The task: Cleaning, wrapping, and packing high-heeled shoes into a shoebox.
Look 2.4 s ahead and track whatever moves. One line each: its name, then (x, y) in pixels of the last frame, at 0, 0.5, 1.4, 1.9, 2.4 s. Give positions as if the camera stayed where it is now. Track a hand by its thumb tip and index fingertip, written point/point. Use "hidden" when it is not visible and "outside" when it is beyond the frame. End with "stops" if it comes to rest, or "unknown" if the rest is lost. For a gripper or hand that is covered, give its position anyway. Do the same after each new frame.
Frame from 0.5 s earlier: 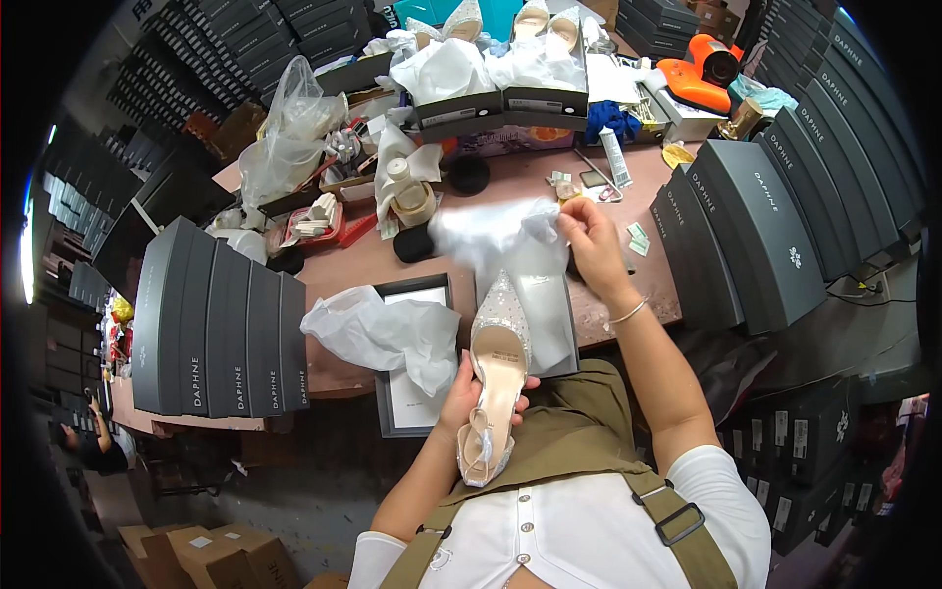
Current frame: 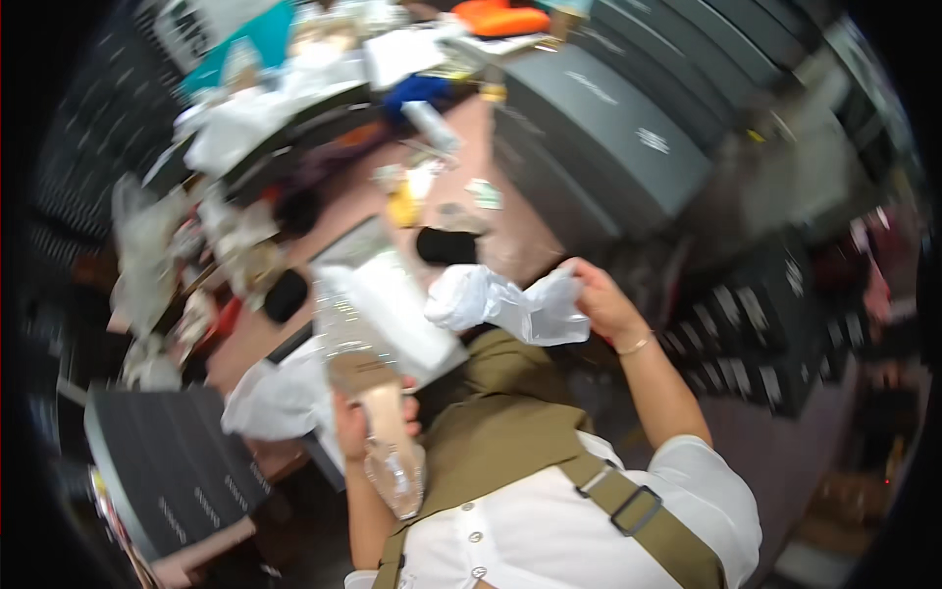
sparkly silver high-heeled shoe: (375, 398) (466, 355) (451, 329) (414, 340) (366, 381)
left hand: (331, 382)/(390, 365) (427, 331)/(481, 343) (411, 306)/(471, 304) (373, 363)/(424, 319) (344, 410)/(368, 361)
right hand: (566, 279)/(562, 276) (644, 286)/(642, 278) (631, 291)/(634, 288) (409, 370)/(400, 335) (324, 390)/(342, 370)

